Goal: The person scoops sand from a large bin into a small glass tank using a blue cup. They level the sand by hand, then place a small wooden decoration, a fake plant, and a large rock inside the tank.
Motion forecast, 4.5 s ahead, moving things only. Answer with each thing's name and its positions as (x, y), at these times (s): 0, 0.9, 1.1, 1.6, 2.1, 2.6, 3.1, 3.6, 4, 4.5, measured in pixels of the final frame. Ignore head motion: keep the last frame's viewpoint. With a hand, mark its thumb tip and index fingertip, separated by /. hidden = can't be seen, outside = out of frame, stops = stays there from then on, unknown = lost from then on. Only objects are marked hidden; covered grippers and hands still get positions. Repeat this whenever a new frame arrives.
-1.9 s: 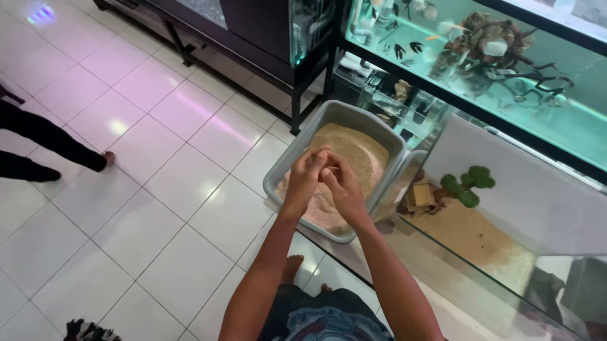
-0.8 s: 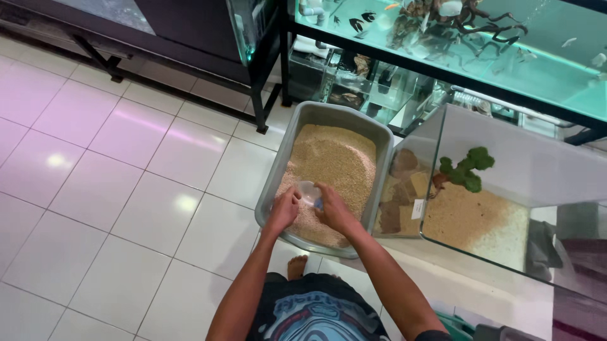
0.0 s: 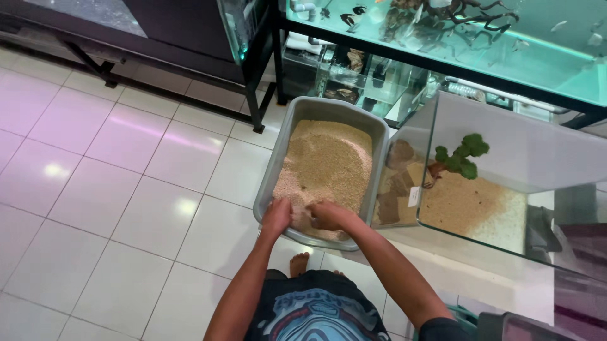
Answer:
clear cut-bottle scoop with blue cap: (301, 212) (327, 195) (328, 198) (317, 198) (356, 181) (481, 190) (558, 213) (563, 222) (575, 197) (535, 204)
left hand: (290, 216)/(289, 212) (294, 178)/(297, 175) (293, 181)/(308, 177) (283, 178)/(300, 177) (317, 145)/(332, 156) (441, 141)/(458, 154) (527, 175)/(512, 163) (530, 174)/(525, 176) (578, 168)/(562, 167) (525, 161)/(512, 164)
right hand: (313, 226)/(310, 217) (335, 205)/(333, 191) (336, 211)/(333, 198) (334, 210)/(334, 182) (375, 210)/(373, 184) (505, 227)/(509, 210) (564, 244)/(569, 233) (569, 252)/(573, 241) (588, 223)/(595, 215) (552, 226)/(554, 217)

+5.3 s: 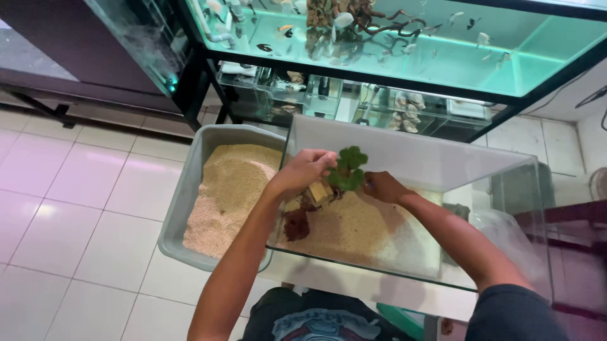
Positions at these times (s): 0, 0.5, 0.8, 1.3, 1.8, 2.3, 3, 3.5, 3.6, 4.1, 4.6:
clear cut-bottle scoop with blue cap: (361, 183) hidden hidden hidden (374, 184) (361, 211) (323, 202) (310, 182) (311, 182) (313, 183) (331, 188)
left hand: (332, 153)/(338, 155) (322, 161)/(328, 161) (324, 165)/(331, 164) (322, 164)/(328, 165) (322, 164)/(329, 164) (365, 234)/(364, 172) (312, 192)/(323, 178) (299, 174)/(303, 162) (299, 174)/(305, 162) (301, 175)/(309, 163) (317, 177)/(328, 171)
right hand: (363, 185)/(364, 184) (354, 179)/(355, 166) (349, 178)/(353, 170) (360, 175)/(358, 167) (383, 187)/(383, 177) (385, 229)/(385, 206) (383, 203)/(364, 183) (337, 188)/(326, 178) (337, 190)/(327, 172) (356, 186)/(348, 172) (366, 204)/(367, 179)

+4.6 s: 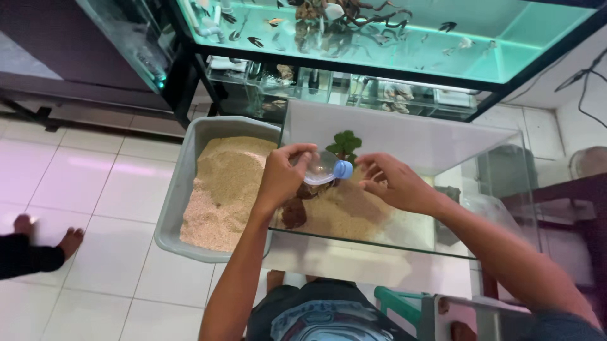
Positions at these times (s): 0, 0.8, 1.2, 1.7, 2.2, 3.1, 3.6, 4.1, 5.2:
clear cut-bottle scoop with blue cap: (324, 168) (215, 178) (209, 200) (229, 217) (228, 227) (200, 216) (186, 208) (261, 173) (319, 169)
left hand: (310, 158)/(320, 151) (192, 145)/(212, 140) (181, 197)/(181, 189) (216, 242)/(215, 237) (199, 229)/(204, 222) (157, 201)/(187, 188) (148, 181)/(180, 184) (222, 127)/(256, 131) (288, 154)/(293, 140)
right hand: (359, 183)/(358, 159) (226, 192)/(226, 166) (224, 210)/(220, 193) (246, 216)/(238, 209) (242, 231)/(241, 223) (211, 226)/(213, 210) (192, 229)/(188, 213) (272, 201)/(275, 187) (333, 186)/(334, 174)

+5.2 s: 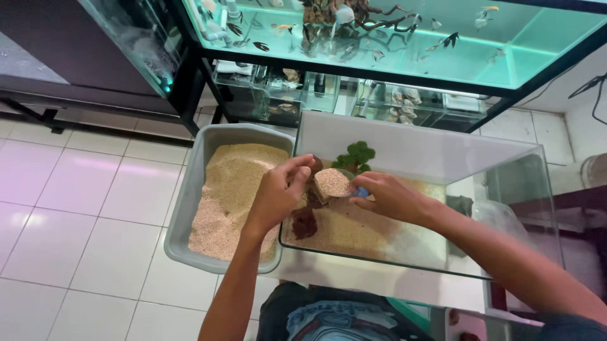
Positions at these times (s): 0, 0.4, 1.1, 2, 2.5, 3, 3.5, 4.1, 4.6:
clear cut-bottle scoop with blue cap: (338, 184) (342, 163) (316, 156) hidden hidden hidden hidden hidden hidden
left hand: (310, 171)/(315, 157) (329, 182)/(333, 173) (298, 149)/(309, 134) (298, 140)/(312, 131) (300, 136)/(308, 127) (303, 133)/(313, 129) (295, 133)/(305, 127) stops
right hand: (352, 201)/(353, 189) (357, 179)/(360, 170) (324, 174)/(333, 163) (313, 172)/(319, 166) (313, 167)/(321, 168) (312, 166)/(318, 168) (314, 169)/(319, 171) (312, 164)/(317, 165) (310, 164)/(315, 168)

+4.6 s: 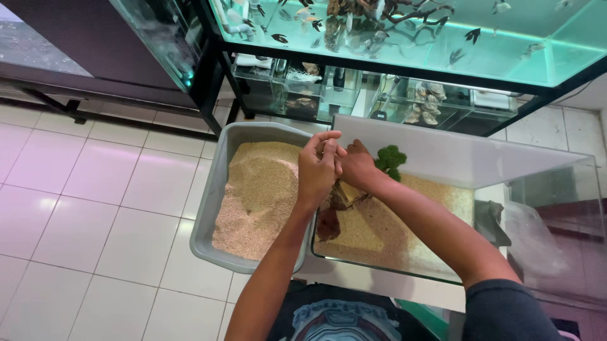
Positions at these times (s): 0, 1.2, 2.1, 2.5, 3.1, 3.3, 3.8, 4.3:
left hand: (330, 139)/(340, 134) (325, 138)/(335, 133) (326, 139)/(335, 133) (326, 138)/(335, 133) (326, 138)/(335, 133) (326, 139)/(335, 133) (323, 139)/(331, 133) (303, 129)/(331, 120)
right hand: (337, 165)/(342, 169) (344, 168)/(350, 166) (345, 163)/(352, 168) (341, 164)/(348, 167) (342, 166)/(349, 168) (342, 165)/(347, 165) (357, 168)/(362, 161) (357, 171)/(363, 157)

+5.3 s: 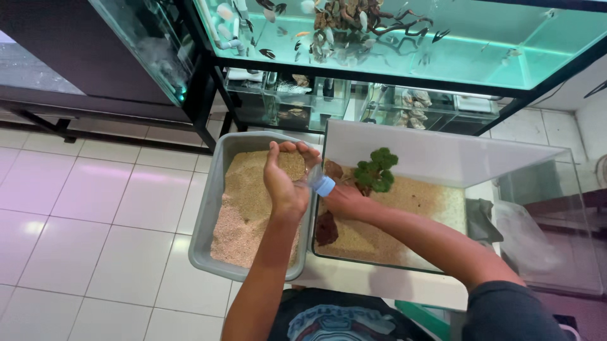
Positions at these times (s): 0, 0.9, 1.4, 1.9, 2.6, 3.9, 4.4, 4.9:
right hand: (326, 201)/(327, 193) (322, 195)/(321, 174) (325, 200)/(322, 185) (321, 200)/(318, 181) (317, 191)/(318, 163) (317, 201)/(316, 172) (308, 200)/(307, 165) (321, 200)/(316, 172)

